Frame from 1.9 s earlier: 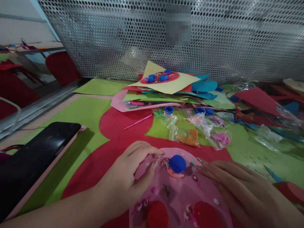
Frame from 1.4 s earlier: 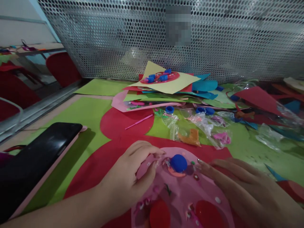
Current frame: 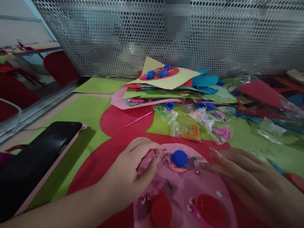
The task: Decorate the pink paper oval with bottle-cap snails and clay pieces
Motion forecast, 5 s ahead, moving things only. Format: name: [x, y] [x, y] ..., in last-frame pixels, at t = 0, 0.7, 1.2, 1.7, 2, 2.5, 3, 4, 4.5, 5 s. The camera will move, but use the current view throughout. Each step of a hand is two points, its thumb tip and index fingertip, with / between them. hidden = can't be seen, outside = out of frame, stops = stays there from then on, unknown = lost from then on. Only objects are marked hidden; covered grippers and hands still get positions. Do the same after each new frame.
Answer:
left hand: [153, 158]/[163, 152] [154, 158]/[162, 152] [153, 157]/[162, 152] [153, 157]/[162, 151] [153, 158]/[161, 150] [153, 157]/[161, 150] [154, 156]/[161, 150] [155, 155]/[159, 148] stops
right hand: [233, 175]/[208, 159] [238, 180]/[205, 167] [226, 169]/[220, 145] [233, 174]/[212, 157] [243, 183]/[209, 171] [245, 187]/[207, 177] [239, 170]/[233, 158] [234, 173]/[209, 154] [232, 165]/[211, 146] [231, 173]/[208, 150]

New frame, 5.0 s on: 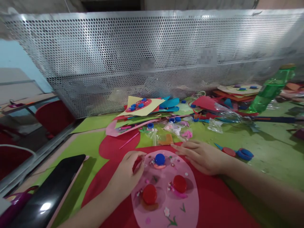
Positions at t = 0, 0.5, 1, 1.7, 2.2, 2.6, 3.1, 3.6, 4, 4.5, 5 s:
small clear plastic bag of white clay: [175, 129] [175, 129] [175, 129] [175, 129] [175, 129] [175, 129] [170, 128] [165, 170] [168, 178] [166, 180] [167, 185]
left hand: [143, 160]/[145, 157] [144, 161]/[145, 157] [141, 163]/[146, 158] [139, 166]/[147, 159] [138, 167]/[147, 159] [138, 168]/[147, 158] [139, 163]/[145, 156] [155, 177]/[153, 174] [156, 180]/[156, 181] [152, 180]/[154, 185] [155, 186]/[155, 194]
right hand: [188, 156]/[171, 146] [188, 158]/[172, 150] [188, 161]/[170, 148] [186, 163]/[166, 147] [187, 143]/[179, 130] [184, 140]/[182, 137] [171, 126]/[168, 123] [165, 167]/[155, 162] [168, 176]/[157, 170] [167, 172]/[165, 187] [164, 183]/[166, 194]

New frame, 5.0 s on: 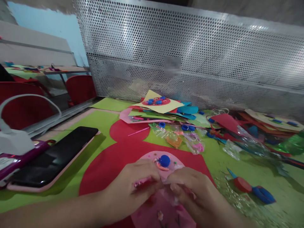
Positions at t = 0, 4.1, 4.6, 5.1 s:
left hand: [158, 184]/[156, 192] [178, 200]/[184, 200] [173, 206]/[179, 205] [173, 210]/[179, 210]

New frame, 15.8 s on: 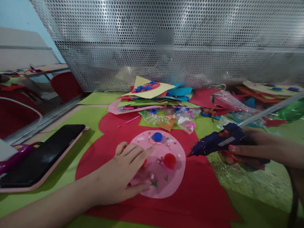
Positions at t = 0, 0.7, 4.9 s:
dark blue hot glue gun: [222, 141] [221, 141] outside
left hand: [148, 181]/[155, 150] [137, 189]/[162, 176] [145, 173]/[144, 179]
right hand: [227, 149]/[229, 157] [226, 148]/[229, 157] [211, 149]/[212, 156]

